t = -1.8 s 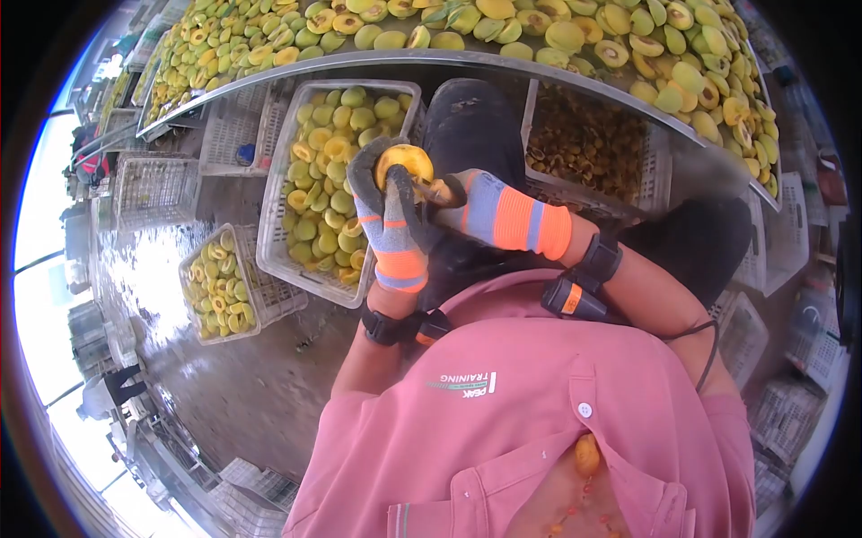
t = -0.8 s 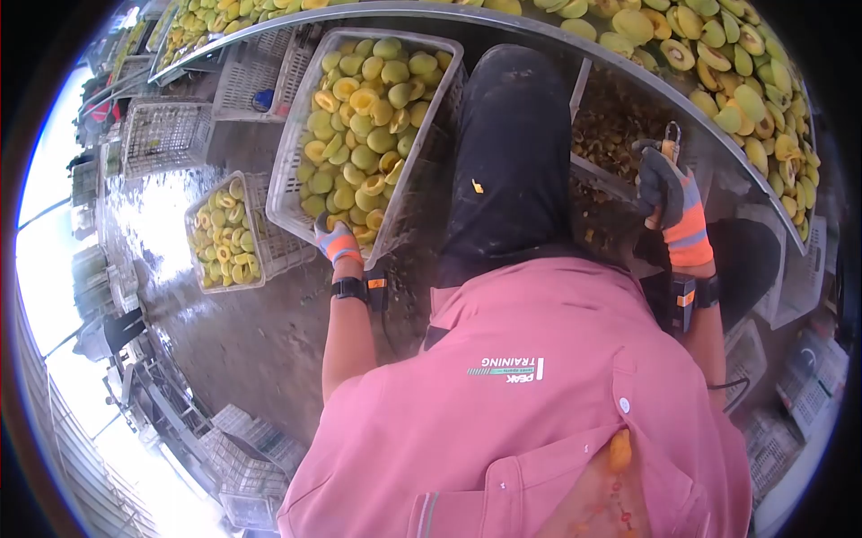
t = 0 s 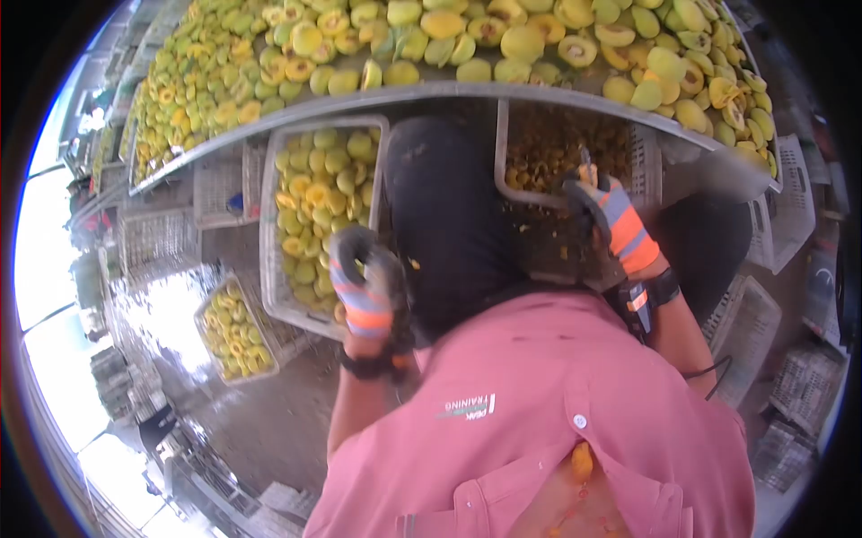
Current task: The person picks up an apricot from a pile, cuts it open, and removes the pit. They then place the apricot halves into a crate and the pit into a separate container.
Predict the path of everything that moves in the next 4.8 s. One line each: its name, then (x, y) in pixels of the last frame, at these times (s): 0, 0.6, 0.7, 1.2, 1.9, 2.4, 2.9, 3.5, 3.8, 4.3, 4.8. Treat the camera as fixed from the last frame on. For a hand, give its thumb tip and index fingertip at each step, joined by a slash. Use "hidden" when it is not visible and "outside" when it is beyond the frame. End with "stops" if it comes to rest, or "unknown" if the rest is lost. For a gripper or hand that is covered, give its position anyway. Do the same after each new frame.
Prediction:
wooden-handled pitting knife: (587, 175) (579, 169) (580, 173) (578, 165) (582, 174) (589, 168) (580, 174) (591, 188) (601, 221) (597, 181) (599, 199)
yellow apricot half: (440, 23) (440, 23) (440, 23) (484, 66) (484, 66) (535, 145) (555, 157) (578, 165) (566, 169) (571, 163) (580, 161)
left hand: (391, 248)/(374, 238) (429, 43)/(400, 19) (459, 27)/(432, 5) (471, 45)/(461, 25) (488, 37)/(507, 39) (553, 148)/(553, 117) (578, 154)/(586, 134) (608, 151)/(610, 152) (597, 153)/(607, 160) (600, 137)/(601, 143) (603, 138)/(609, 141)
right hand: (572, 183)/(569, 191) (568, 186)/(562, 181) (571, 190)/(565, 182) (570, 180)/(562, 172) (573, 189)/(567, 184) (587, 185)/(581, 175) (579, 190)/(571, 186) (584, 208)/(570, 222) (596, 248)/(586, 261) (594, 200)/(588, 199) (600, 212)/(604, 233)

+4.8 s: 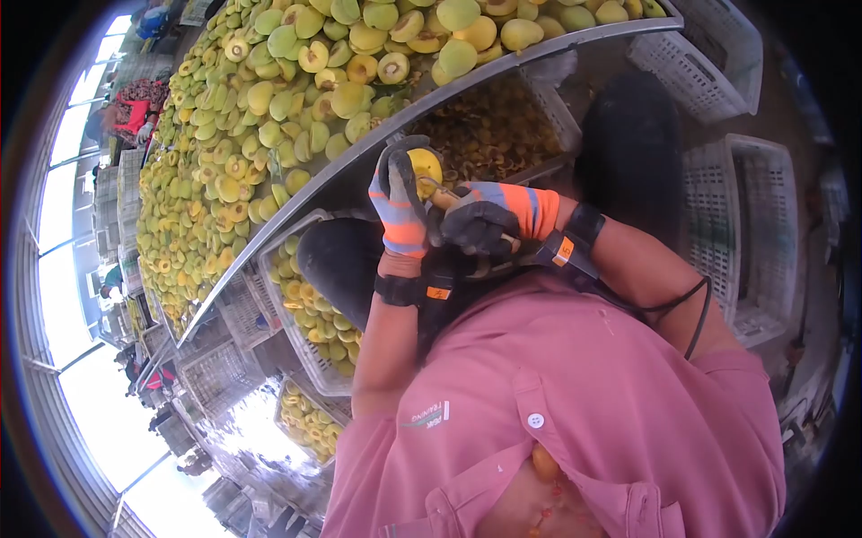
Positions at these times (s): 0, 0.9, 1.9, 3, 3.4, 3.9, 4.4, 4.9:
wooden-handled pitting knife: (443, 198) (434, 186) (444, 187) (445, 162) (445, 154) (434, 158) stops
yellow apricot half: (423, 172) (392, 196) hidden hidden hidden hidden hidden hidden
yellow-green apricot half: (349, 100) (349, 100) (349, 100) (349, 100) (349, 100) (367, 122) (389, 151) hidden
left hand: (400, 153)/(420, 143) (363, 193)/(376, 169) (321, 308)/(317, 298) (325, 128)/(296, 124) (316, 146)/(296, 141) (368, 96)/(333, 82) (354, 145)/(362, 140) (286, 255)/(285, 245)
right hand: (451, 207)/(468, 222) (421, 208)/(425, 202) (431, 205)/(449, 214) (454, 181)/(439, 161) (445, 174)/(441, 170) (440, 174)/(434, 169) (452, 181)/(443, 178) (432, 169)/(427, 169)

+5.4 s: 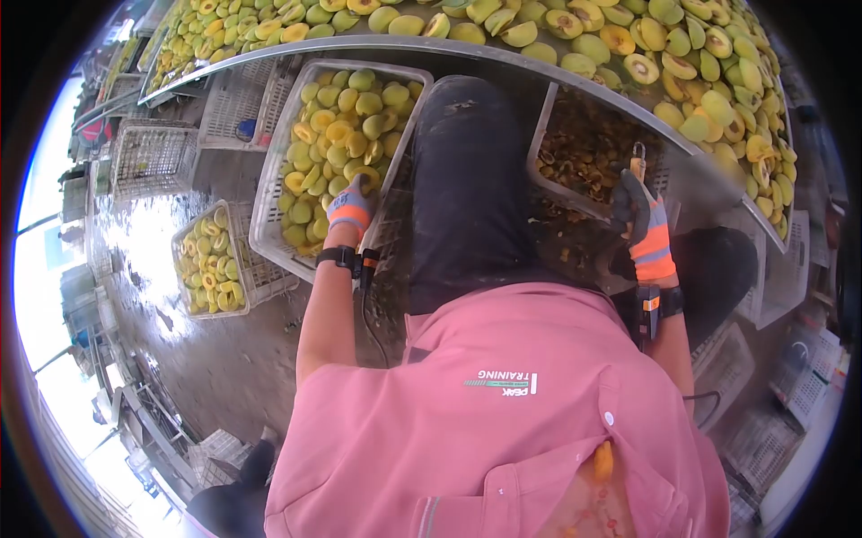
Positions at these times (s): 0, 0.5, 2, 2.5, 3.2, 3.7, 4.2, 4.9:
wooden-handled pitting knife: (637, 167) (632, 178) (613, 177) (605, 175) (648, 190) (642, 196) (633, 193) (675, 228)
yellow-fleshed apricot half: hidden hidden (619, 152) (631, 153) (647, 156) (650, 165) (647, 181) (664, 188)
left hand: (375, 193)/(363, 177) (344, 179)/(361, 182) (622, 133)/(619, 128) (627, 132)/(626, 132) (648, 153)/(664, 144) (646, 157)/(661, 154) (658, 164)/(662, 168) (659, 180)/(677, 173)
right hand: (628, 173)/(625, 194) (621, 184)/(620, 197) (601, 200)/(590, 186) (592, 189)/(585, 184) (638, 208)/(632, 219) (631, 217)/(621, 222) (628, 217)/(612, 219) (671, 250)/(655, 258)

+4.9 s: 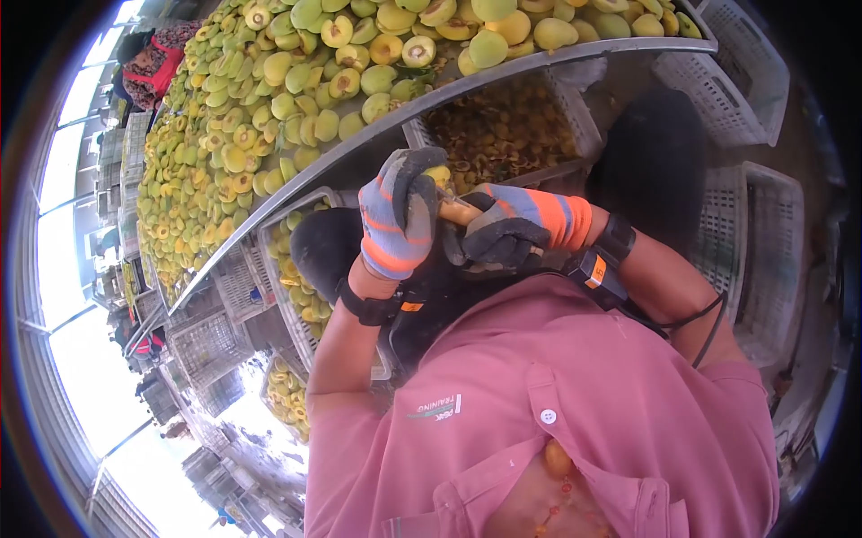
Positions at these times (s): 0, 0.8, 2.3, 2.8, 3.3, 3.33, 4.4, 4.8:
wooden-handled pitting knife: (458, 211) (458, 208) (490, 142) (491, 156) (492, 167) (501, 162) (449, 124) (465, 126)
yellow-fleshed apricot half: (435, 180) (443, 188) (353, 183) hidden hidden hidden hidden hidden
green-skinned apricot half: hidden hidden hidden hidden hidden hidden (389, 128) (433, 149)
left hand: (424, 180)/(436, 153) (433, 171)/(451, 166) (318, 175)/(355, 160) (295, 289)/(296, 280) (293, 299)/(287, 297) (287, 290)/(281, 288) (395, 122)/(381, 103) (423, 139)/(433, 124)
right hand: (460, 240)/(462, 254) (443, 211)/(458, 246) (470, 154)/(475, 157) (489, 183)/(499, 172) (487, 191)/(498, 185) (492, 194)/(503, 188) (434, 151)/(438, 127) (449, 152)/(458, 133)

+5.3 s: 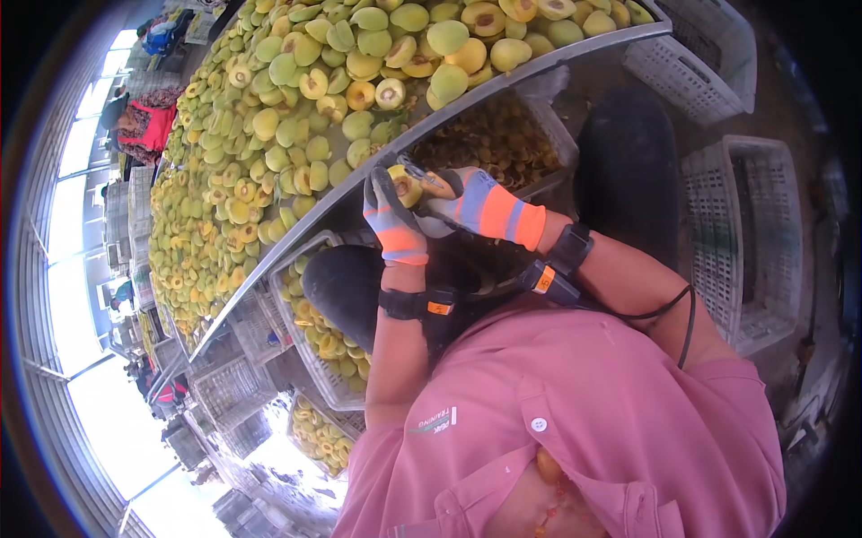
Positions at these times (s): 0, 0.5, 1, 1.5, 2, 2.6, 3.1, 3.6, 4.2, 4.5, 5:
wooden-handled pitting knife: (435, 184) (438, 184) (438, 181) (437, 191) (436, 200) (444, 218) (435, 225) (457, 186) (466, 168) (473, 136) (442, 160)
green-skinned apricot half: (403, 186) (406, 179) (406, 186) (415, 187) (415, 183) (427, 211) (402, 226) hidden hidden hidden hidden
orange-fleshed apricot half: (360, 94) (360, 94) (360, 94) (360, 94) (360, 94) (360, 94) (360, 94) (360, 94) (380, 105) (394, 114) (410, 181)
left hand: (382, 175)/(390, 162) (395, 177)/(399, 153) (400, 180)/(396, 163) (395, 180)/(410, 167) (398, 180)/(412, 169) (421, 189)/(433, 189) (393, 208)/(401, 197) (332, 188)/(315, 179) (374, 100)/(352, 93) (392, 138)/(398, 103) (413, 179)/(389, 154)
right hand: (422, 205)/(422, 193) (431, 207)/(437, 207) (434, 206)/(436, 203) (441, 214)/(444, 205) (433, 224)/(430, 216) (453, 247)/(467, 247) (452, 239)/(444, 255) (442, 197)/(446, 209) (452, 186)/(465, 205) (462, 151)/(456, 164) (430, 175)/(444, 194)

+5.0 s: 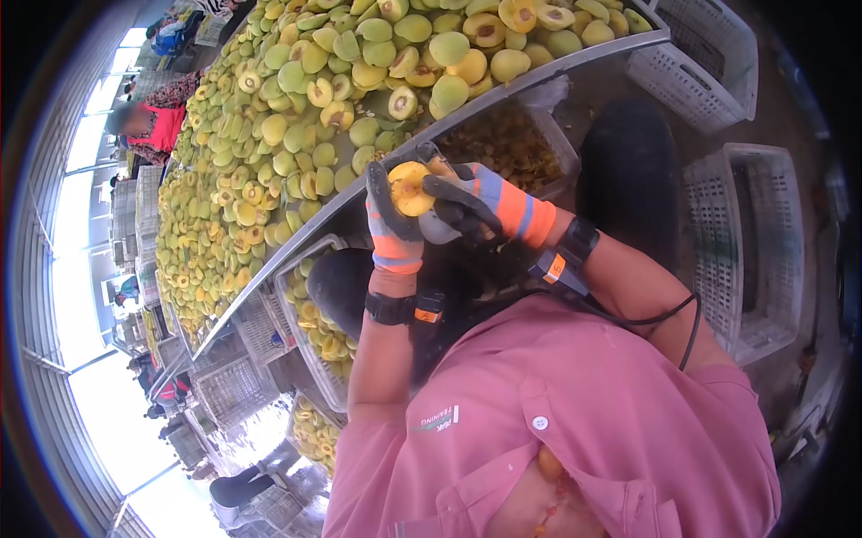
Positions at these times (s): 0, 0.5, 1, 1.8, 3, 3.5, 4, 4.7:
wooden-handled pitting knife: (440, 168) (438, 190) (450, 217) (424, 230) (442, 196) (431, 195) (438, 192) (442, 207)
orange-fleshed apricot half: (411, 188) (415, 189) (432, 213) (374, 232) hidden hidden hidden hidden
pale green apricot half: hidden hidden hidden hidden (342, 146) (378, 181) (419, 189) hidden
left hand: (414, 186)/(391, 162) (382, 172)/(400, 162) (423, 183)/(438, 185) (353, 222)/(363, 205) (346, 148)/(321, 131) (353, 164)/(374, 153) (394, 172)/(409, 161) (411, 185)/(409, 175)
right hand: (429, 182)/(442, 201) (441, 211)/(442, 199) (452, 237)/(465, 229) (422, 252)/(414, 242) (442, 217)/(436, 211) (425, 217)/(420, 212) (432, 215)/(431, 209) (446, 229)/(440, 220)

